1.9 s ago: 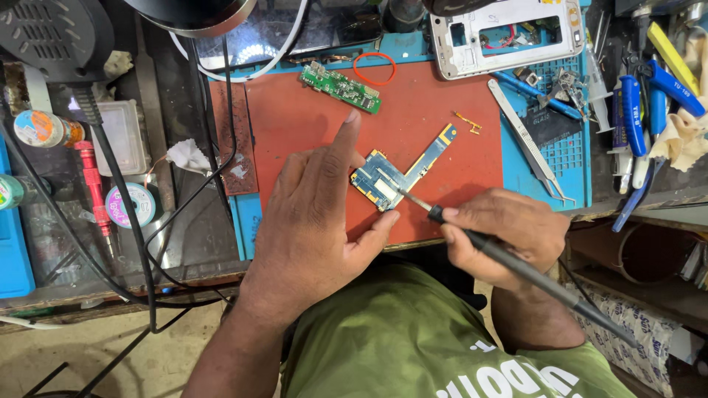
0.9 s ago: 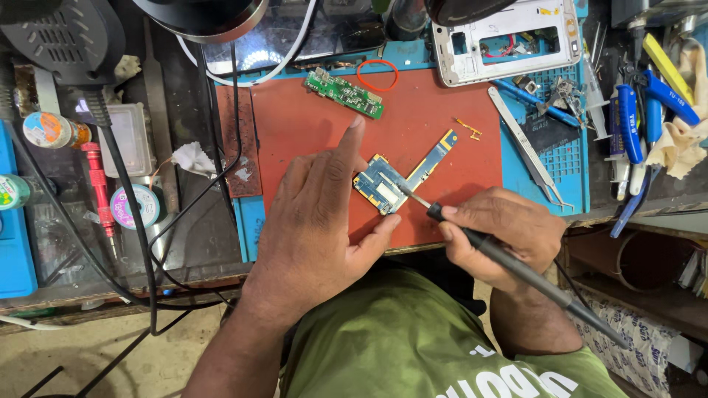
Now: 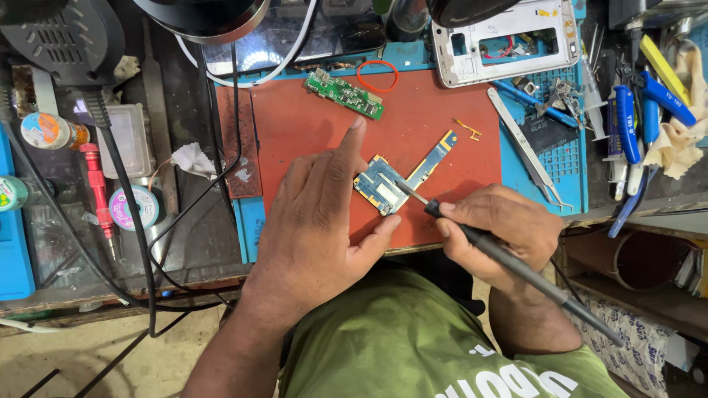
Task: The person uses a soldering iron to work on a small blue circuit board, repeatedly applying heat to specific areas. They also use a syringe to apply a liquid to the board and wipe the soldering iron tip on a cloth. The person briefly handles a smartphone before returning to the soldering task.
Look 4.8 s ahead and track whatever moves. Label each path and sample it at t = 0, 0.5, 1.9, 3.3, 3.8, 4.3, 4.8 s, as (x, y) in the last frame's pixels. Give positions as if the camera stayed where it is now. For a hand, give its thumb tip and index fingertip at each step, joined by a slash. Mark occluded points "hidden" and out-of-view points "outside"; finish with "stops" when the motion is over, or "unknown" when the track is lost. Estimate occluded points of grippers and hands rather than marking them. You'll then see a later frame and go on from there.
black soldering iron: (499, 253) (494, 257) (487, 255) (494, 255) (514, 263) (366, 271) (361, 271)
left hand: (393, 224)/(355, 120) (392, 225)/(355, 121) (392, 225)/(355, 121) (394, 224)/(356, 121) (395, 230)/(338, 126) (235, 217)/(171, 178) (237, 214)/(181, 172)
right hand: (437, 220)/(447, 207) (436, 224)/(443, 204) (428, 221)/(438, 200) (435, 225)/(444, 204) (467, 232)/(483, 214) (321, 248)/(313, 222) (314, 241)/(302, 216)

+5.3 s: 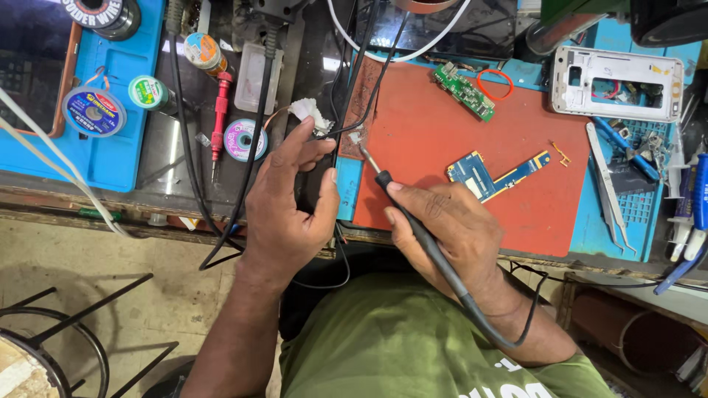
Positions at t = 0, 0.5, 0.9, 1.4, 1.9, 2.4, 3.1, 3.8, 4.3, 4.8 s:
black soldering iron: (434, 251) (445, 256) (591, 289) (581, 289) (560, 282) (559, 280) (564, 277) stops
blue L-shaped circuit board: (482, 177) (482, 177) (482, 177) (475, 197) stops
left hand: (330, 173)/(308, 119) (327, 174)/(305, 125) (457, 238)/(444, 153) (443, 213)/(486, 114) stops
right hand: (390, 213)/(395, 187) (410, 223)/(417, 198) (573, 267)/(565, 236) (525, 254)/(533, 233) (506, 252)/(516, 228) (504, 251)/(515, 227) (510, 243)/(519, 218) (509, 248)/(518, 228) stops

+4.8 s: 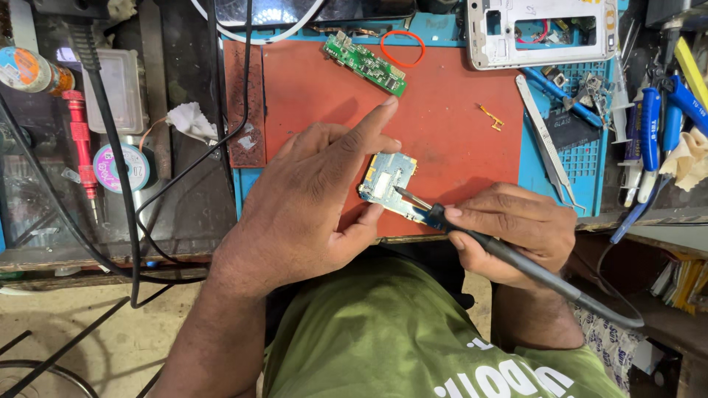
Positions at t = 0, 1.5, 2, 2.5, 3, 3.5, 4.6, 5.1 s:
black soldering iron: (509, 253) (516, 245) (518, 246) (517, 245) (520, 243) (512, 252) (512, 253) (545, 250)
right hand: (451, 230)/(457, 206) (456, 221)/(459, 195) (457, 226)/(460, 198) (454, 222)/(462, 194) (456, 229)/(460, 199) (455, 235)/(459, 204) (454, 239)/(458, 210) (504, 233)/(496, 209)

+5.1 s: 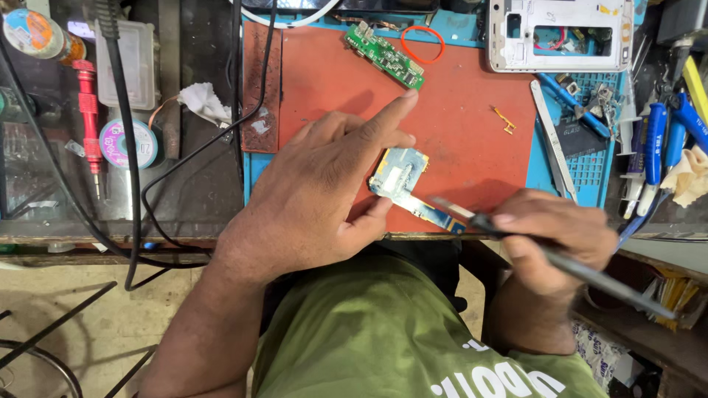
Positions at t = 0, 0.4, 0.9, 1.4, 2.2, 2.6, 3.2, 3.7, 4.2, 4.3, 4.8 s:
black soldering iron: (549, 254) (585, 183) (592, 183) (511, 262) (500, 262) (500, 261) (514, 250) (504, 258) (513, 249) stops
blue L-shaped circuit board: (402, 182) (406, 164) stops
left hand: (381, 199)/(407, 89) (376, 176)/(420, 65) (374, 180)/(417, 65) (376, 179)/(419, 71) (378, 181)/(418, 76) stops
right hand: (509, 235)/(502, 211) (582, 165)/(550, 172) (587, 162)/(553, 169) (449, 225)/(464, 202) (442, 223)/(455, 205) (445, 223)/(460, 203) (456, 209)/(470, 192) (449, 218)/(465, 199) (459, 210)/(473, 192) (457, 209)/(475, 191) (459, 207)/(474, 186)

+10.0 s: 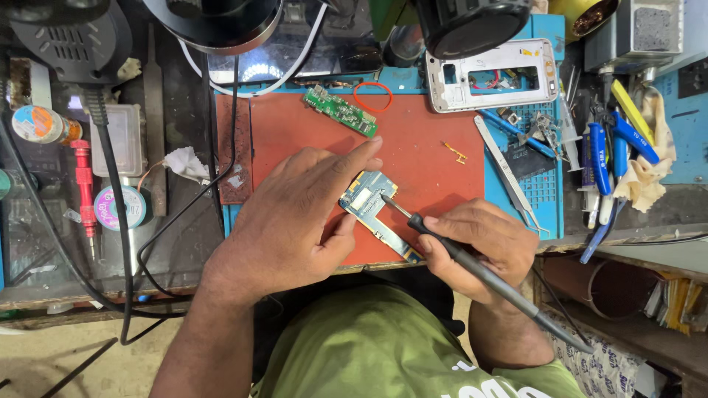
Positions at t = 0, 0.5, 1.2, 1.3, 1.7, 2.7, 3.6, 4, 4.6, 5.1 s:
black soldering iron: (481, 272) (475, 276) (498, 257) stops
left hand: (343, 223)/(373, 133) (345, 221)/(375, 133) (354, 222)/(377, 130) (357, 227)/(373, 136) (363, 226)/(379, 134) stops

